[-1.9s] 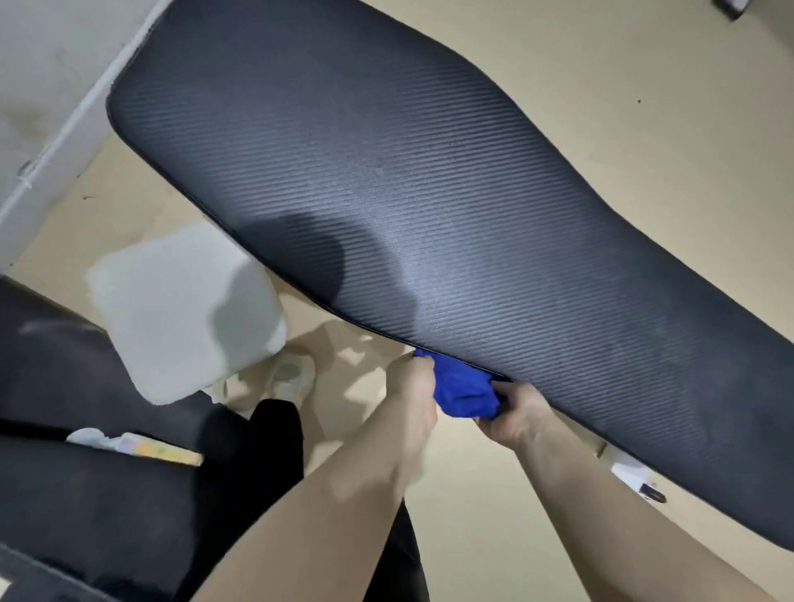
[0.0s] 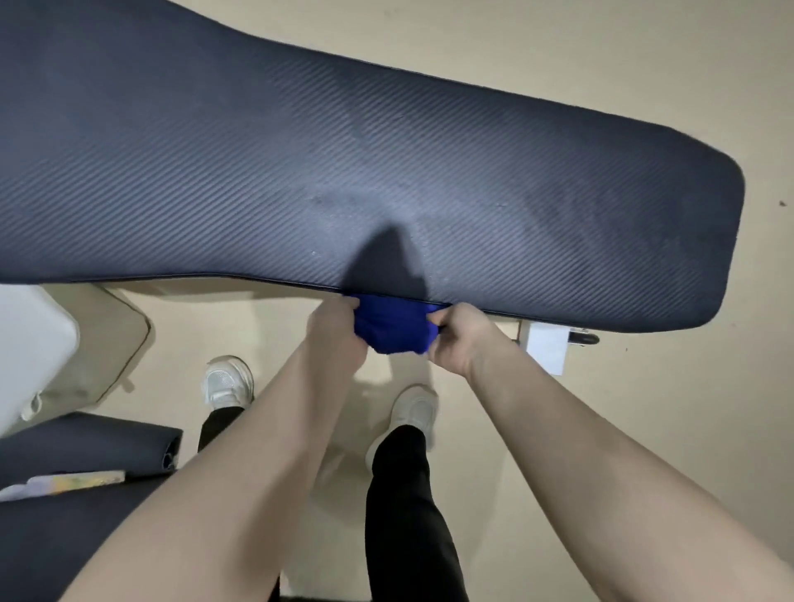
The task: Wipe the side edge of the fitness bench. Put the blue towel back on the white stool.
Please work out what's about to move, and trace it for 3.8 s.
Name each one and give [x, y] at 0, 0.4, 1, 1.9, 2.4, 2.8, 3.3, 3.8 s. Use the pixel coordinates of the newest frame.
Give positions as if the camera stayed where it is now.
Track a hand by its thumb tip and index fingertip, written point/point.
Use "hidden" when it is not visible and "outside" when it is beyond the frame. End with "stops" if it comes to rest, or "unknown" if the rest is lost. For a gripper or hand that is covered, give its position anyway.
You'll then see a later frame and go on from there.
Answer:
blue towel: [397, 324] [475, 333] [643, 353] [743, 212] [774, 273] [768, 255] [262, 413] outside
right hand: [429, 330]/[411, 301] [496, 325]/[498, 315] [659, 352]/[645, 336] [744, 241]/[728, 216] [781, 288]/[770, 280] outside/[764, 216] [271, 336]/[308, 349] outside

